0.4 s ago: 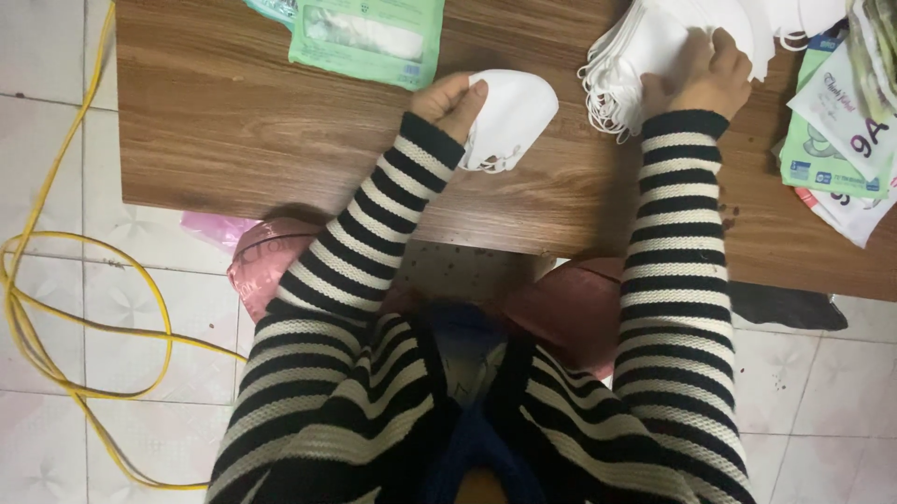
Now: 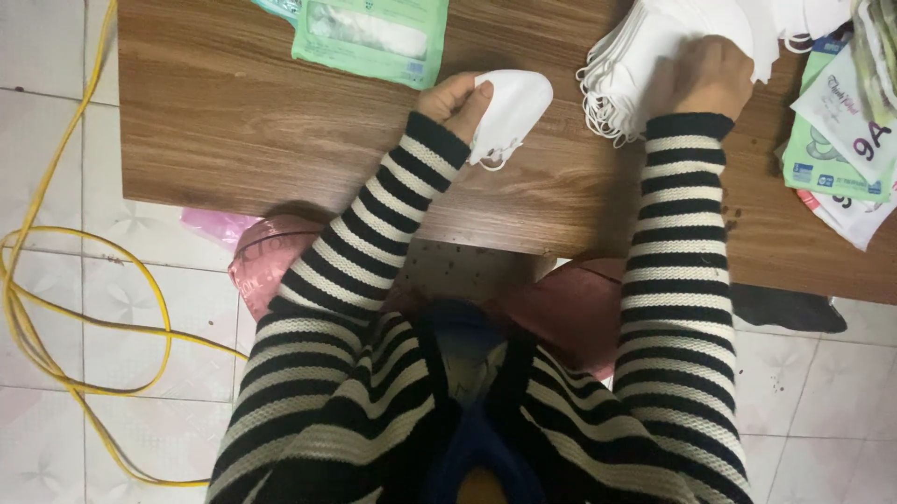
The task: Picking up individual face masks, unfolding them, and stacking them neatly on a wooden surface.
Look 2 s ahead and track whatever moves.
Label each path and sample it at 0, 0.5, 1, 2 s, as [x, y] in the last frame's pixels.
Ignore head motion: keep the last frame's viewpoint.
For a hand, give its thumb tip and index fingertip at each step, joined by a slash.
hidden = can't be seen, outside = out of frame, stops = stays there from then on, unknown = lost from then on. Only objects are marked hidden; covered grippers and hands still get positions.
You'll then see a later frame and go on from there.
small stack of white face masks: [509, 113] [507, 114] [501, 124] [512, 139]
single white face mask: [676, 38] [661, 49] [536, 145] [528, 146]
left hand: [487, 91]/[497, 81] [487, 91]/[496, 79] [497, 104]/[507, 100] [508, 119]/[516, 112]
right hand: [678, 60]/[693, 46] [677, 51]/[684, 48] [555, 117]/[564, 111] [538, 123]/[548, 117]

